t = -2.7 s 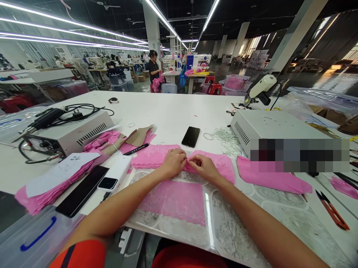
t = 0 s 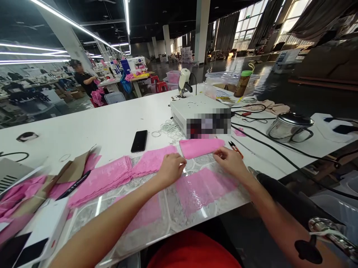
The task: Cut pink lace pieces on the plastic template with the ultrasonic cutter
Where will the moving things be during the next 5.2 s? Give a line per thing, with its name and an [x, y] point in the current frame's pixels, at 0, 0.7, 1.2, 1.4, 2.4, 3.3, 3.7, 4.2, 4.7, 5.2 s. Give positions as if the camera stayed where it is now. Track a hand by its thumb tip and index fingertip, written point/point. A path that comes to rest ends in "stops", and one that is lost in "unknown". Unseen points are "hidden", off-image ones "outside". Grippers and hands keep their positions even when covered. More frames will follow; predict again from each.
sheer pink fabric piece: hidden [199, 146] [200, 145] [200, 165] [205, 188] [203, 186] [203, 186] [204, 184] [202, 192] [202, 192]
sheer pink fabric piece: hidden hidden hidden hidden hidden hidden hidden hidden [198, 183] [142, 202]
left hand: [183, 166]/[185, 167] [192, 152]/[190, 150] [189, 150]/[187, 151] [184, 170]/[183, 174] [188, 205]/[190, 211] [189, 206]/[190, 211] [189, 205]/[191, 210] [196, 211]/[195, 205] [187, 197]/[190, 203] [149, 175]/[163, 194]
right hand: [215, 158]/[215, 158] [205, 149]/[203, 150] [213, 151]/[209, 152] [217, 164]/[214, 165] [225, 196]/[217, 195] [200, 205]/[199, 210] [201, 204]/[199, 210] [200, 201]/[200, 208] [220, 181]/[214, 180] [151, 192]/[148, 197]

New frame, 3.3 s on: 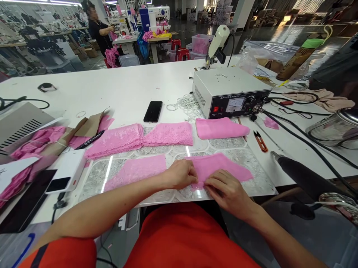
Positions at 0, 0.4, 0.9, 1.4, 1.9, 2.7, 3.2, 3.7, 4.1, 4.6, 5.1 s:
sheer pink fabric piece: hidden hidden hidden [210, 163] [159, 167] [150, 175] [145, 175] [144, 175] [142, 175] [147, 170] [139, 162]
left hand: [195, 181]/[195, 186] [195, 180]/[195, 185] [201, 187]/[201, 182] [195, 173]/[198, 179] [161, 144]/[172, 165] [133, 175]/[136, 181] [123, 172]/[129, 168] [123, 171]/[129, 166] [118, 169]/[126, 162] [133, 181]/[142, 173] [186, 187]/[196, 175]
right hand: [208, 183]/[205, 187] [209, 183]/[206, 187] [208, 180]/[208, 186] [234, 166]/[226, 164] [161, 160]/[158, 165] [171, 159]/[170, 163] [166, 164]/[163, 166] [169, 178]/[169, 183] [167, 181]/[167, 185] [182, 162]/[179, 154] [242, 166]/[234, 163]

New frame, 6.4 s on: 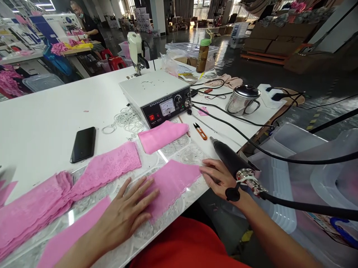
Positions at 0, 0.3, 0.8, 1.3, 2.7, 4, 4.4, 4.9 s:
black handheld ultrasonic cutter: [229, 158] [229, 158] [229, 158] [230, 159] [275, 163] [271, 178] [245, 194] [191, 228]
left hand: [150, 210]/[160, 190] [157, 209]/[167, 188] [179, 197]/[187, 177] [179, 197]/[187, 178] [180, 197]/[187, 178] [175, 200]/[182, 182] [136, 220]/[155, 209] [139, 224]/[158, 216]
right hand: [205, 173]/[199, 169] [207, 172]/[201, 167] [205, 174]/[198, 169] [221, 164]/[236, 149] [260, 157]/[251, 155] [290, 177]/[269, 164] unknown

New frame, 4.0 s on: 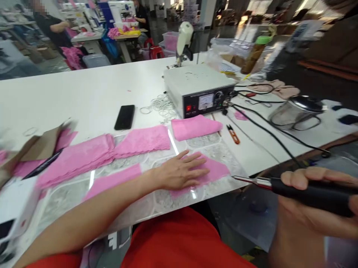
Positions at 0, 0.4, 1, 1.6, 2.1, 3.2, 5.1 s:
black handheld ultrasonic cutter: [322, 197] [285, 202] [219, 212] [211, 210] [208, 204] [155, 202] hidden
sheer pink fabric piece: [114, 181] [114, 181] [114, 181] [114, 181] [114, 181] [114, 181] [115, 199]
left hand: [196, 185]/[205, 173] [157, 189]/[175, 187] [159, 193]/[175, 194] [161, 195]/[175, 194] [136, 193]/[154, 188] unknown

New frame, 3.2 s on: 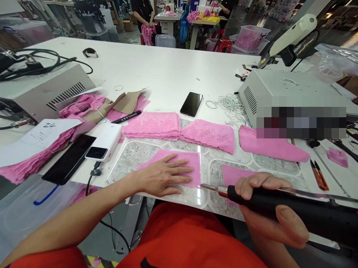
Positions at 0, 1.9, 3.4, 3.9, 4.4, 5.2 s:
black handheld ultrasonic cutter: [291, 208] hidden [273, 190] [229, 183] [196, 177] [148, 176]

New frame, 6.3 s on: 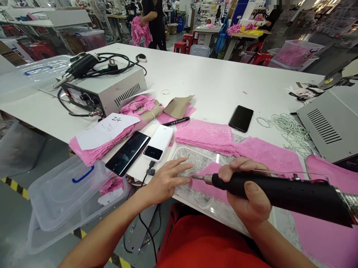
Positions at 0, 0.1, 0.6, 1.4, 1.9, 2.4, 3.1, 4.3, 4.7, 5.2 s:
black handheld ultrasonic cutter: [274, 191] [273, 190] [272, 191] [305, 166] [305, 167] [299, 166] [299, 171] [285, 177] [282, 182] [272, 182]
left hand: [174, 177]/[189, 183] [174, 176]/[190, 182] [174, 176]/[190, 182] [204, 183]/[213, 176] [204, 183]/[212, 177] [204, 184]/[212, 177] [187, 188]/[197, 183] [183, 192]/[195, 188] stops
right hand: [245, 180]/[241, 171] [245, 182]/[241, 171] [240, 181]/[237, 174] [276, 156]/[274, 150] [274, 155]/[275, 149] [269, 155]/[270, 152] [266, 160]/[267, 156] [256, 166]/[256, 164] [252, 171]/[250, 166] [243, 170]/[242, 168]

